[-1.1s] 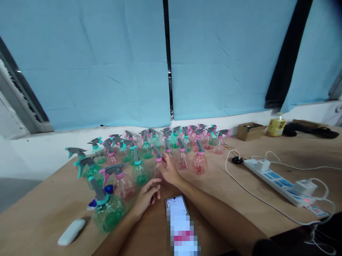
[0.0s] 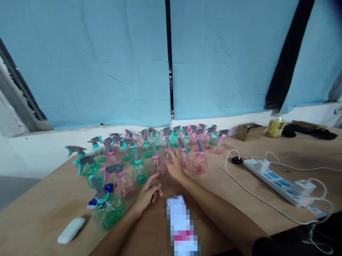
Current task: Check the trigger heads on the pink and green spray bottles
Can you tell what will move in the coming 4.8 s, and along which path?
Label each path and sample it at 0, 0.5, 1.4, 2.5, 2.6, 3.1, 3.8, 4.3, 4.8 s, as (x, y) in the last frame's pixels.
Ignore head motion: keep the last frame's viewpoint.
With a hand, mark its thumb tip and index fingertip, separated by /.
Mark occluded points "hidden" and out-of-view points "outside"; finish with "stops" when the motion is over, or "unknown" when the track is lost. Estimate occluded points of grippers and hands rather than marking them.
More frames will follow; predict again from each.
pink spray bottle with grey trigger head: (169, 156) (170, 157) (171, 165) (173, 175) (173, 175) (172, 175) (172, 175) (172, 175) (171, 171)
left hand: (160, 184)/(159, 174) (160, 182)/(159, 173) (160, 182)/(158, 173) (160, 184)/(163, 185) (161, 184)/(163, 185) (161, 184)/(163, 185) (160, 184)/(164, 185) (160, 185)/(161, 189) (160, 185)/(162, 189)
right hand: (167, 161)/(165, 152) (169, 158)/(165, 151) (168, 159)/(172, 151) (167, 167)/(165, 170) (167, 168)/(166, 170) (168, 167)/(166, 170) (167, 167)/(164, 168) (167, 167)/(164, 168) (167, 161)/(165, 158)

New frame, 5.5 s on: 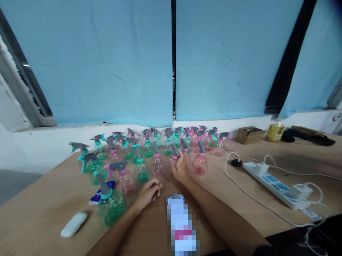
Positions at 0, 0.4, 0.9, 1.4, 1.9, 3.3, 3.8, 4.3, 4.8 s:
pink spray bottle with grey trigger head: (176, 163) (174, 163) (172, 159) (170, 157) (170, 156) (173, 155) stops
pink spray bottle with grey trigger head: (186, 155) (186, 155) (186, 155) (186, 155) (186, 155) (185, 158) (184, 170) (181, 173) (179, 175)
right hand: (173, 160)/(178, 150) (174, 163)/(177, 152) (171, 164)/(174, 152) (172, 170)/(169, 155) (173, 170)/(170, 157) (180, 159)/(188, 147) (178, 161)/(174, 156) (176, 166)/(171, 165) (173, 168)/(167, 167)

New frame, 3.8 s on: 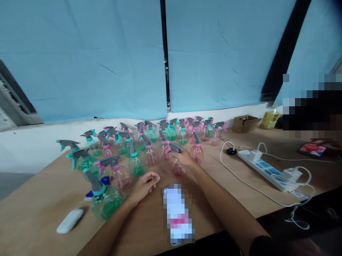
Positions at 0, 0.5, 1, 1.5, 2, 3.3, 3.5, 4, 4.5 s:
pink spray bottle with grey trigger head: (177, 162) (175, 165) (173, 167) (173, 167) (172, 167) (181, 154) (179, 153) (179, 150) (179, 149)
right hand: (172, 153)/(169, 148) (170, 159)/(165, 158) (167, 161)/(161, 160) (167, 160)/(163, 161) (167, 161)/(160, 159) (177, 153)/(181, 139) (176, 153)/(180, 140) (176, 149)/(181, 139) (178, 149)/(181, 138)

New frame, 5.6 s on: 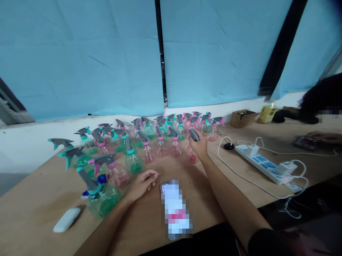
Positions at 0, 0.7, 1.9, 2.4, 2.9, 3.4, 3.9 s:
pink spray bottle with grey trigger head: (193, 149) (171, 164) (170, 164) (169, 164) (170, 164) (174, 164) (192, 150)
right hand: (191, 137)/(192, 132) (164, 156)/(157, 154) (164, 156)/(161, 157) (164, 157)/(160, 156) (164, 156)/(160, 156) (168, 155)/(162, 152) (188, 140)/(187, 138)

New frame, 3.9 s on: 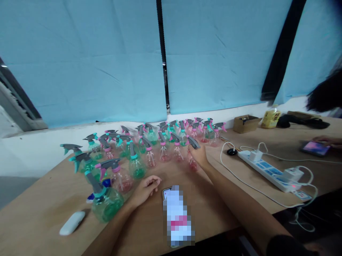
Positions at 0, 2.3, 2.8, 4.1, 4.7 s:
green spray bottle with grey trigger head: (106, 201) (131, 160) (166, 166) (165, 168) (165, 169)
right hand: (190, 146)/(189, 143) (135, 144)/(132, 133) (158, 150)/(163, 140) (160, 160)/(156, 160) (160, 159)/(156, 160)

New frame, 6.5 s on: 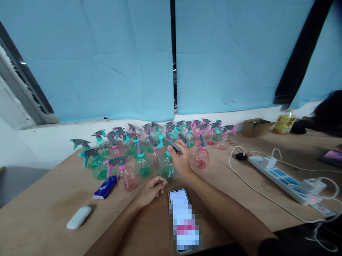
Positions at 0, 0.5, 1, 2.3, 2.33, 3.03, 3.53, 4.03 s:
green spray bottle with grey trigger head: (168, 161) (121, 192) (114, 199) stops
pink spray bottle with grey trigger head: (127, 175) (127, 175) (126, 174) (141, 164) (143, 163) (171, 162) (173, 166) (173, 167)
right hand: (169, 148)/(168, 151) (115, 178)/(123, 180) (121, 170)/(117, 175) (140, 148)/(139, 143) (142, 146)/(141, 141) (165, 149)/(165, 148) (169, 159)/(164, 160) (171, 159)/(166, 161)

